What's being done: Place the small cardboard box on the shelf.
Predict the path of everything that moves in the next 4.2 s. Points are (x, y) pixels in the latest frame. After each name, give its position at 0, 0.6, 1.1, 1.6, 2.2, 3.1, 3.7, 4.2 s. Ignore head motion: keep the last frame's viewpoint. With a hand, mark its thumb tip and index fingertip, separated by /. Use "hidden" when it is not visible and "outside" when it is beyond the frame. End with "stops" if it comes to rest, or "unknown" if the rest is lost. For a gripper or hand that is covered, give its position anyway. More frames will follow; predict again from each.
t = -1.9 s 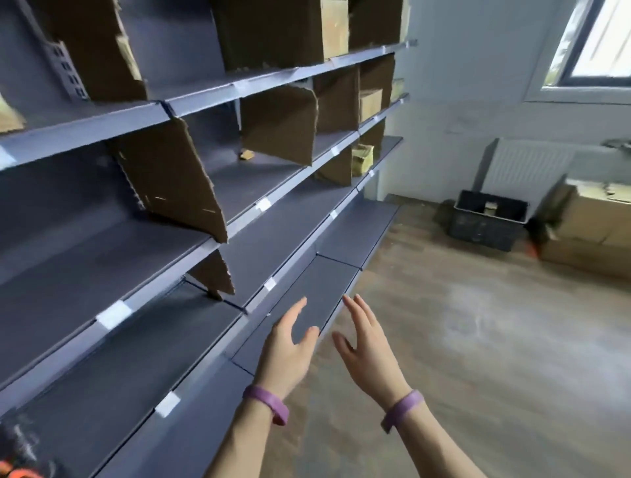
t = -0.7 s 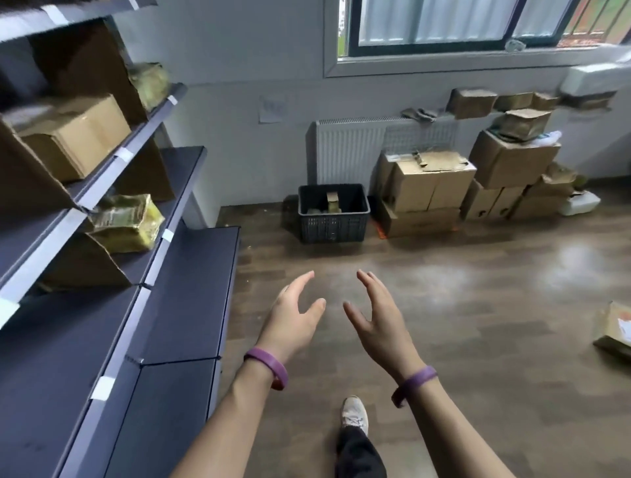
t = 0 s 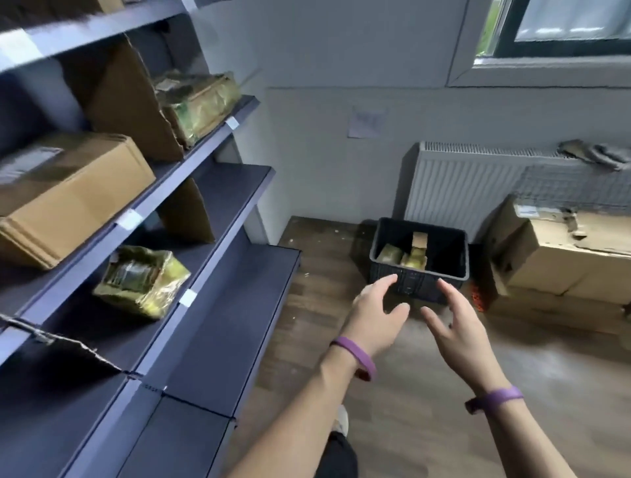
small cardboard box with white label: (419, 243) (419, 243) (419, 243) (419, 243) (419, 242) (442, 138) (441, 117) (435, 103)
left hand: (404, 301)/(395, 273) (419, 162)/(418, 152) (434, 144)/(429, 139) (430, 194)/(426, 192) (420, 244)/(416, 242) (433, 132)/(434, 137) (427, 119)/(432, 109) (430, 91)/(432, 96)
right hand: (421, 311)/(436, 281) (439, 176)/(451, 161) (450, 150)/(454, 142) (442, 204)/(445, 201) (421, 249)/(426, 243) (462, 107)/(447, 131) (448, 105)/(449, 100) (439, 108)/(441, 95)

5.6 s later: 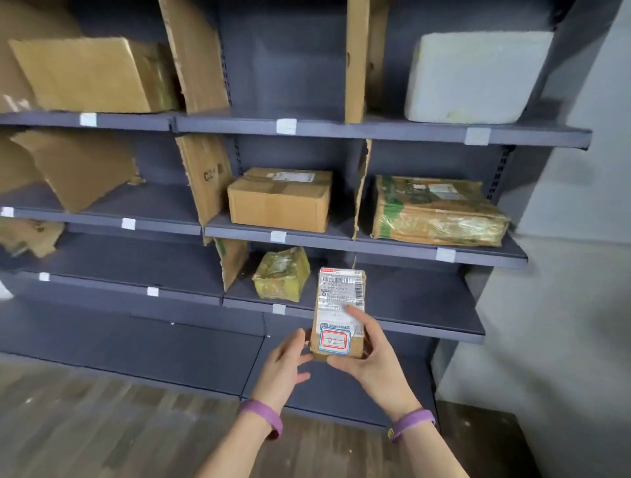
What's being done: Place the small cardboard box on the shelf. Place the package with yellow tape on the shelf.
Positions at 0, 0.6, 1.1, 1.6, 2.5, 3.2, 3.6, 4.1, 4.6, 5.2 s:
small cardboard box with white label: (338, 312) (263, 247) (272, 183) (253, 152) (243, 90) (254, 89) (254, 89) (254, 89) hidden hidden
left hand: (301, 328)/(316, 330) (229, 255)/(241, 259) (240, 185)/(254, 183) (219, 152)/(232, 147) (225, 86)/(227, 72) (235, 112)/(240, 91) (240, 122)/(247, 98) (247, 166)/(254, 149) (366, 309)/(386, 298) outside
right hand: (328, 361)/(344, 311) (249, 281)/(265, 241) (264, 213)/(276, 178) (247, 183)/(259, 144) (239, 83)/(265, 66) (257, 118)/(257, 96) (264, 124)/(265, 103) (280, 180)/(285, 160) (402, 348)/(427, 325) outside

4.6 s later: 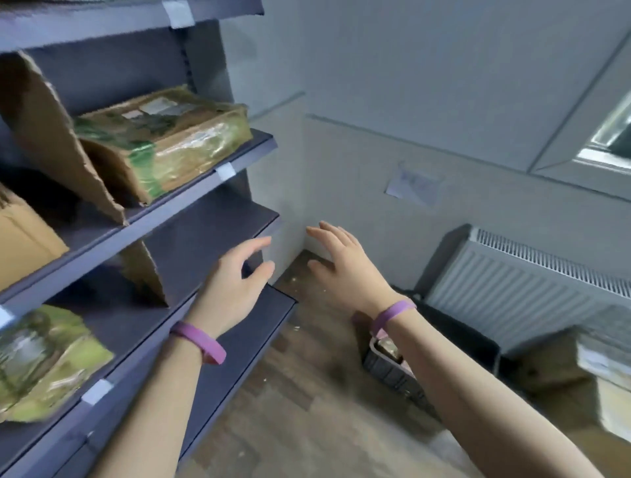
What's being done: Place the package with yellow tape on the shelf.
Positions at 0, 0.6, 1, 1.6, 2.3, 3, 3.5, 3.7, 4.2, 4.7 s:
package with yellow tape: hidden (423, 362) (423, 362) (423, 362) (424, 363) (487, 280) (550, 206) (554, 195) (566, 185) (546, 184)
left hand: (270, 261)/(275, 235) (481, 258)/(479, 237) (483, 252)/(483, 241) (451, 294)/(449, 288) (415, 363)/(411, 355) (478, 284)/(471, 274) (508, 201)/(509, 187) (521, 190)/(515, 177) (540, 186)/(525, 174) (524, 187)/(515, 171)
right hand: (315, 260)/(311, 227) (517, 263)/(519, 240) (526, 274)/(531, 258) (481, 316)/(483, 309) (427, 374)/(439, 370) (497, 293)/(505, 284) (574, 223)/(580, 211) (584, 214)/(591, 201) (606, 181)/(573, 190) (580, 176)/(555, 175)

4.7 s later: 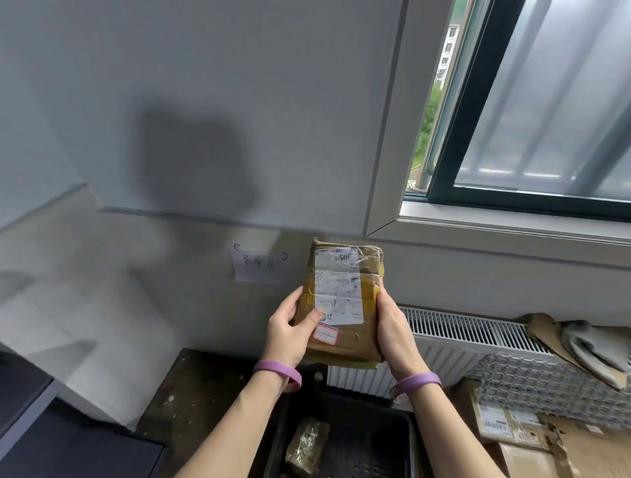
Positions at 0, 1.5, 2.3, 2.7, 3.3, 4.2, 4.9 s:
package with yellow tape: (342, 304) outside outside hidden hidden hidden hidden
left hand: (321, 309)/(308, 285) outside outside unknown
right hand: (378, 282)/(358, 277) outside outside unknown

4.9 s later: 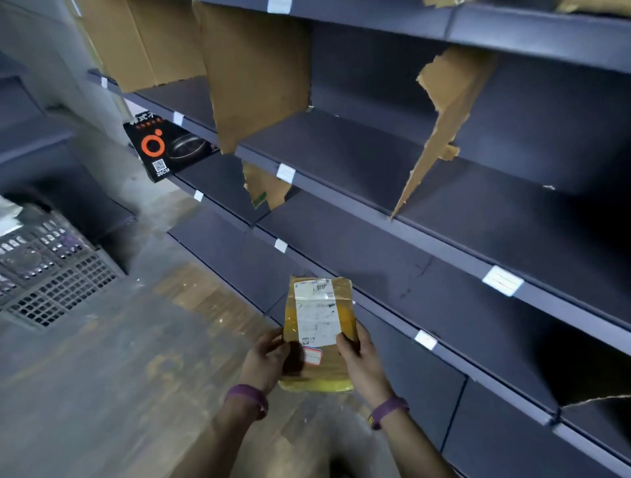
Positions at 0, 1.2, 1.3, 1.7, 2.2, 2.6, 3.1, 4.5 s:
package with yellow tape: (317, 332) (132, 201) (133, 192) (166, 175) (191, 181) (194, 182) (202, 184) (204, 167)
left hand: (285, 348)/(289, 332) (104, 210)/(110, 202) (108, 200)/(114, 194) (143, 175)/(153, 170) (164, 187)/(175, 185) (168, 200)/(180, 196) (169, 194)/(183, 188) (167, 175)/(181, 162)
right hand: (337, 334)/(339, 315) (142, 199)/(148, 189) (143, 189)/(149, 180) (174, 174)/(179, 170) (188, 180)/(198, 178) (175, 163)/(208, 182) (197, 193)/(205, 197) (187, 191)/(195, 169)

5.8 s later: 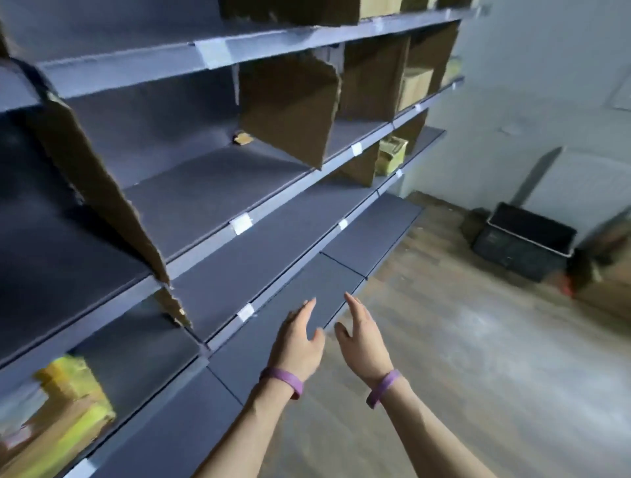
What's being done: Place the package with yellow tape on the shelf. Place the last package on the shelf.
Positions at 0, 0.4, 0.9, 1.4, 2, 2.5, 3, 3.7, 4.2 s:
left hand: (318, 325)/(315, 294) (484, 299)/(480, 272) (559, 247)/(555, 231) (560, 187)/(558, 182) (584, 150)/(582, 146) (577, 133)/(576, 131) (578, 126)/(577, 125) (566, 149)/(562, 150) (512, 212)/(508, 213)
right hand: (338, 324)/(346, 294) (512, 305)/(519, 281) (592, 250)/(606, 242) (592, 193)/(600, 189) (608, 154)/(611, 153) (593, 138)/(595, 138) (592, 131)/(601, 131) (582, 154)/(583, 155) (519, 218)/(520, 221)

